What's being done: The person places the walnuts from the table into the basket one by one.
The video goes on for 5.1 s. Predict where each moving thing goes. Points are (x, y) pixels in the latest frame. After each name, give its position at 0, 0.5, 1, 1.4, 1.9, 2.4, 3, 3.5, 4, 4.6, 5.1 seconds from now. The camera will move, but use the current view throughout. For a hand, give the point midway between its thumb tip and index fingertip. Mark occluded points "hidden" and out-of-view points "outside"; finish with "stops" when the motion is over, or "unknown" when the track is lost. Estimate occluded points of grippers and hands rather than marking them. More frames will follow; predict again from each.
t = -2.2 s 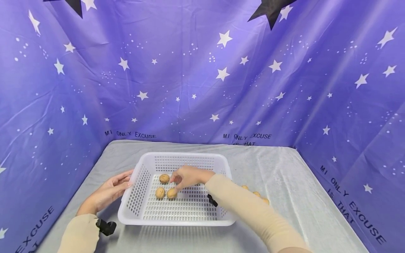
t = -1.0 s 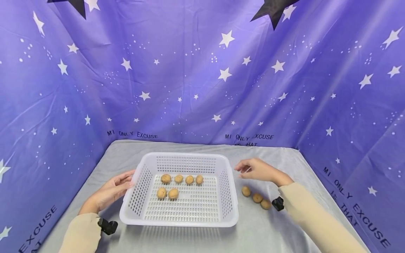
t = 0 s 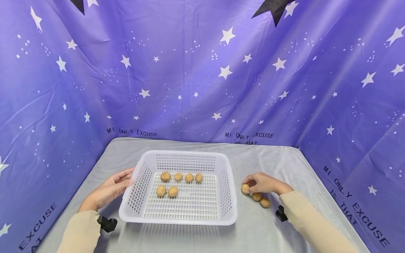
light brown walnut: (245, 189) (244, 175) (228, 167) (207, 171) (189, 185) (186, 191) stops
right hand: (248, 190) (246, 177) (229, 168) (209, 173) (191, 188) (188, 194) (191, 184) (211, 168) (241, 171) (256, 196) (256, 192)

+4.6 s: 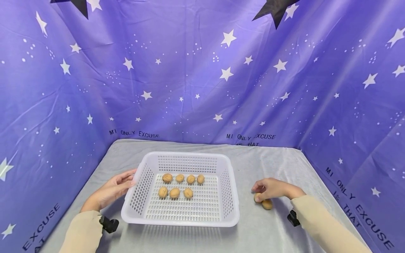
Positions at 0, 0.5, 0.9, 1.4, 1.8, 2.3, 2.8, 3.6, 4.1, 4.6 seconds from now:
light brown walnut: (258, 197) (257, 192) (251, 180) (228, 171) (208, 178) (198, 189) (197, 193) stops
right hand: (258, 198) (258, 193) (252, 182) (229, 174) (210, 180) (201, 191) (200, 195) (212, 178) (243, 180) (267, 198)

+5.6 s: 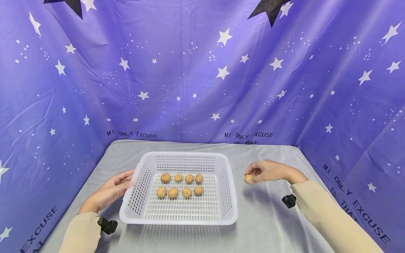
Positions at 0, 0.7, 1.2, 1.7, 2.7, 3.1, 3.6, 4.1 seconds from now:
light brown walnut: (249, 179) (203, 181) (180, 199) (178, 205) stops
right hand: (251, 181) (204, 183) (181, 201) (178, 208) (186, 197) (203, 188) (232, 180) (249, 180)

